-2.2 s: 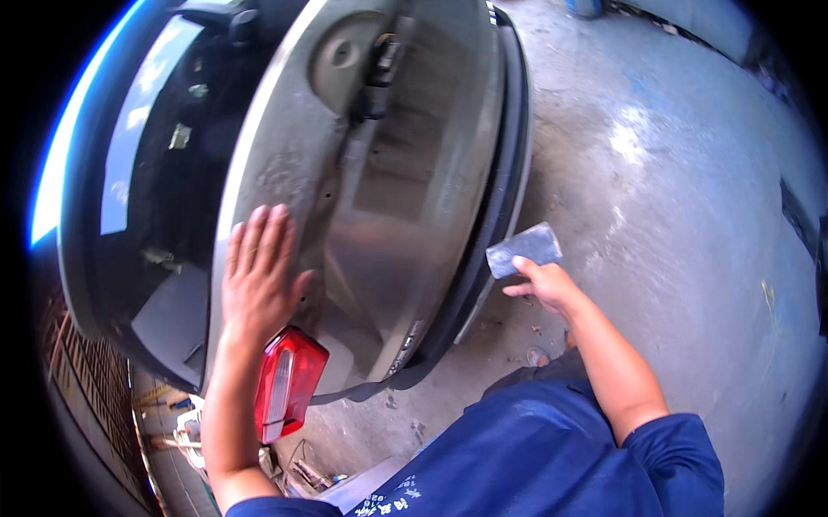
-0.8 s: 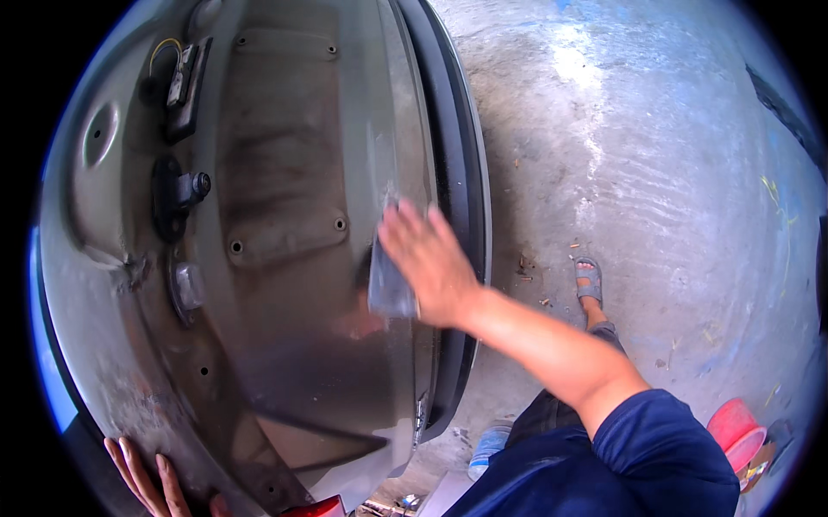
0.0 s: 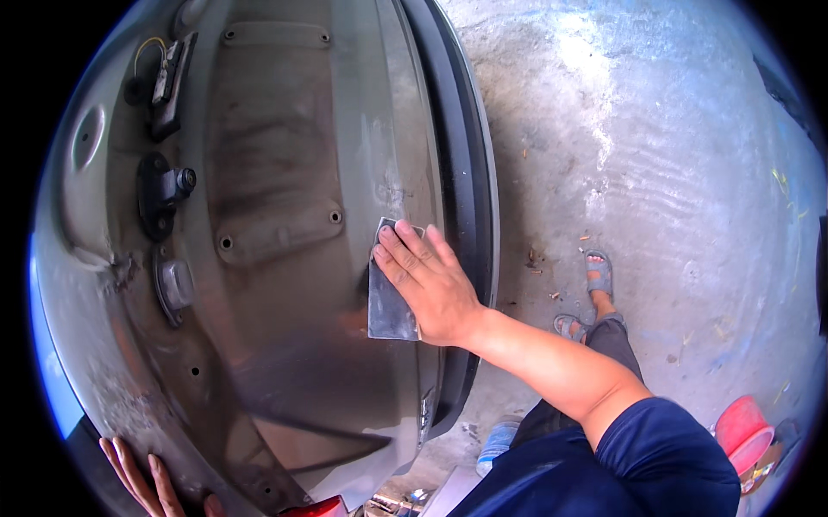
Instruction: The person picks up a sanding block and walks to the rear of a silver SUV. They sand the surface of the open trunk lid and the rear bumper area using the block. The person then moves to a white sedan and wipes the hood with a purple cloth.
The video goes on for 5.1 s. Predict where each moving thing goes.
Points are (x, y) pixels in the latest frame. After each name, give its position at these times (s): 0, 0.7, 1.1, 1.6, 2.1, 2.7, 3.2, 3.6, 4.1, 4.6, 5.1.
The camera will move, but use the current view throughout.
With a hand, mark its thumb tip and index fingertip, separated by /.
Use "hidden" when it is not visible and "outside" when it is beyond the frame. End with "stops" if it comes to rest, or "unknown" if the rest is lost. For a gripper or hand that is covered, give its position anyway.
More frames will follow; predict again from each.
gray rectangular sanding block: (396, 280) (380, 245) (382, 240) (385, 215) (380, 167) (381, 160) (378, 166) (378, 214) (404, 322) (383, 241) (393, 307)
right hand: (394, 299)/(377, 247) (388, 259)/(371, 200) (388, 256)/(382, 196) (406, 227)/(385, 164) (395, 192)/(391, 129) (396, 178)/(394, 114) (387, 181)/(381, 121) (390, 236)/(378, 175) (409, 330)/(385, 284) (385, 290)/(375, 220) (400, 332)/(378, 270)

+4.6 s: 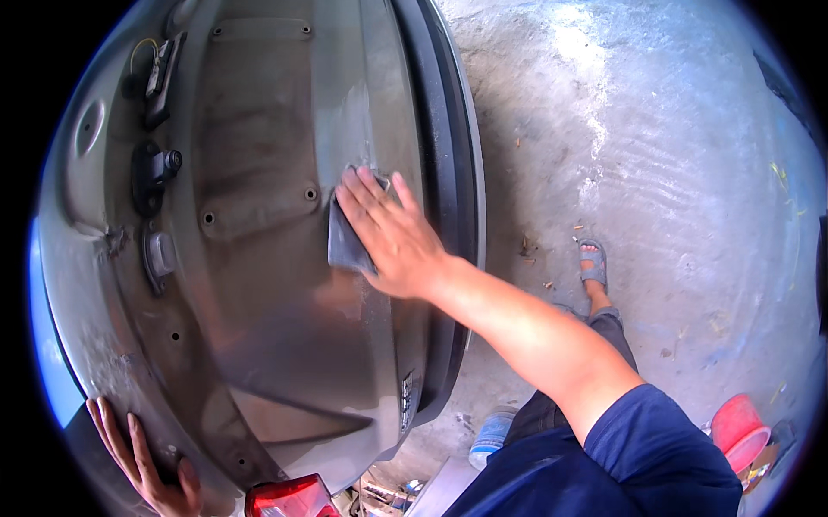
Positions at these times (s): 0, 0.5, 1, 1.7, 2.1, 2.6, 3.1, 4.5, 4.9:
gray rectangular sanding block: (357, 225) (368, 289) (355, 265) (366, 194) (361, 177) (374, 285) (376, 264) (389, 283) (389, 270)
right hand: (361, 272)/(349, 204) (375, 314)/(352, 252) (354, 297)/(347, 224) (348, 228)/(390, 171) (339, 210)/(387, 155) (352, 286)/(390, 224) (352, 264)/(396, 210) (361, 287)/(403, 239) (363, 273)/(404, 229)

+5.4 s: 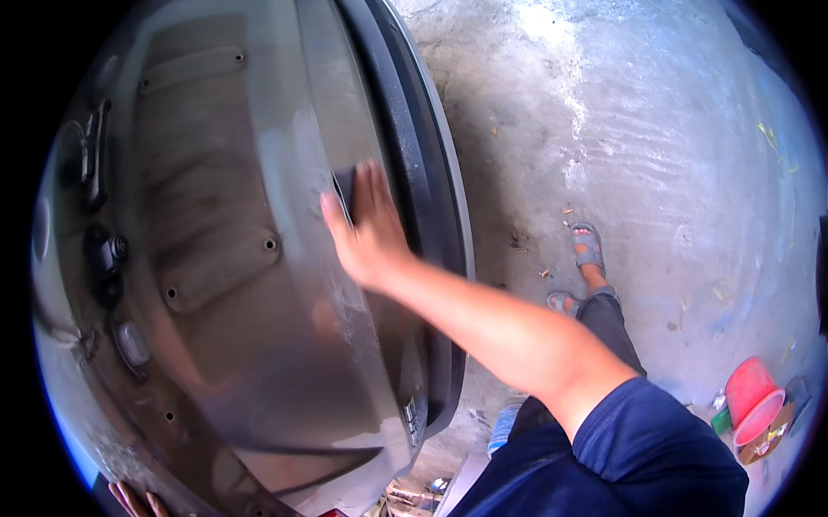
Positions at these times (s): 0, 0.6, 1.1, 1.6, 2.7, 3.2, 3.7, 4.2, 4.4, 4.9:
gray rectangular sanding block: (351, 198) (371, 270) (357, 226) (319, 132) (304, 156) (338, 241) (325, 152) (333, 150) (350, 217) (354, 243)
right hand: (317, 185)/(361, 148) (348, 270)/(378, 222) (336, 226)/(371, 183) (296, 176)/(344, 119) (285, 197)/(331, 124) (313, 260)/(346, 177) (298, 181)/(350, 126) (305, 171)/(357, 137) (315, 214)/(366, 170) (324, 254)/(372, 202)

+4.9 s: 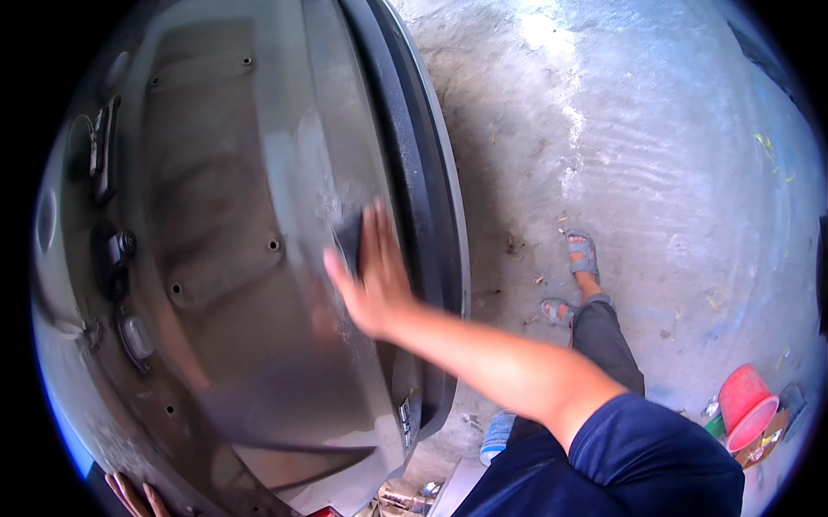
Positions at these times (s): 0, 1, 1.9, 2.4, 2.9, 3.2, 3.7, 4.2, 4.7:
gray rectangular sanding block: (356, 243) (359, 232) (368, 366) (348, 337) (331, 280) (319, 255) (322, 260) (352, 307) (296, 163)
left hand: outside/(142, 476) (188, 511)/(133, 475) (189, 512)/(134, 476) (191, 512)/(134, 475) (191, 510)/(135, 473) (194, 511)/(138, 475) (202, 516)/(148, 480) outside/(156, 489) (202, 514)/(151, 481)
right hand: (326, 252)/(374, 203) (325, 259)/(375, 205) (345, 368)/(376, 307) (333, 338)/(355, 273) (352, 300)/(332, 244) (332, 294)/(318, 226) (341, 282)/(314, 224) (345, 317)/(323, 252) (322, 214)/(316, 145)

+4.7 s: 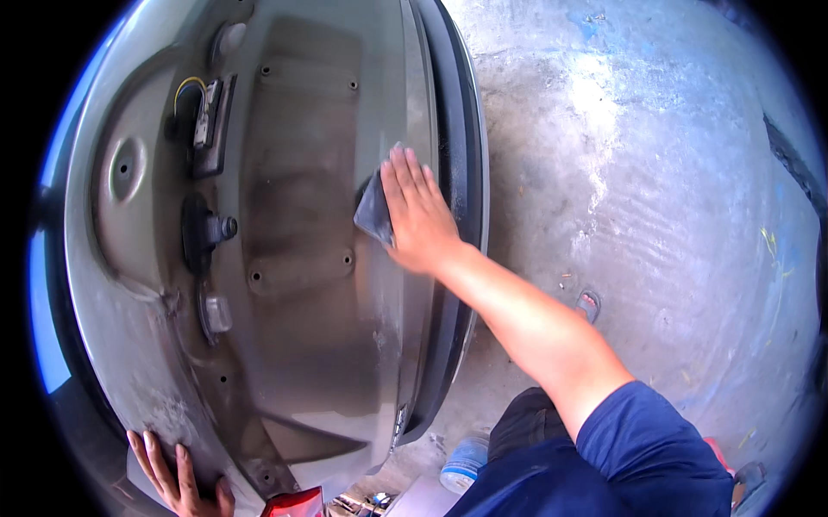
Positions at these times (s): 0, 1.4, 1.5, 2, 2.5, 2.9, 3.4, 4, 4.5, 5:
gray rectangular sanding block: (383, 206) (705, 413) (719, 424) (709, 468) (754, 463) hidden hidden hidden hidden hidden
left hand: (214, 478)/(175, 441) (249, 411)/(220, 388) (412, 336)/(399, 303) (655, 183)/(655, 165) (739, 163)/(730, 165) (763, 137)/(749, 131) (739, 182)/(724, 179) (737, 91)/(730, 96) unknown
right hand: (379, 243)/(388, 184) (694, 404)/(693, 396) (708, 412)/(712, 404) (691, 466)/(683, 472) (763, 389)/(749, 395) (758, 368)/(758, 365) unknown

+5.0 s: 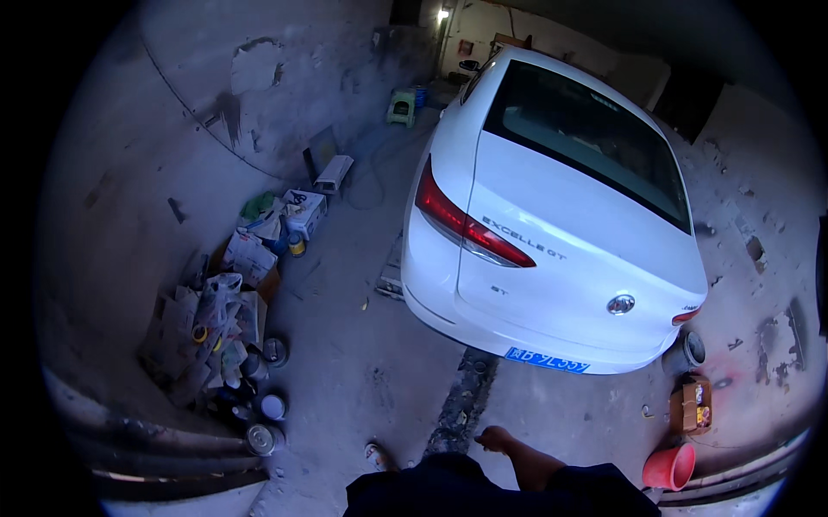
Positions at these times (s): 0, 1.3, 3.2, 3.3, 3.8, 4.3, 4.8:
left hand: outside (270, 221)/(265, 225) (383, 107)/(383, 108) (384, 105)/(385, 107) (410, 86)/(410, 88) (413, 89)/(414, 90) (425, 73)/(425, 74)
right hand: (477, 447)/(481, 442) (377, 194)/(380, 197) (449, 101)/(450, 103) (450, 99)/(450, 100) (453, 90)/(454, 93) (451, 79)/(451, 81) (468, 88)/(467, 89)

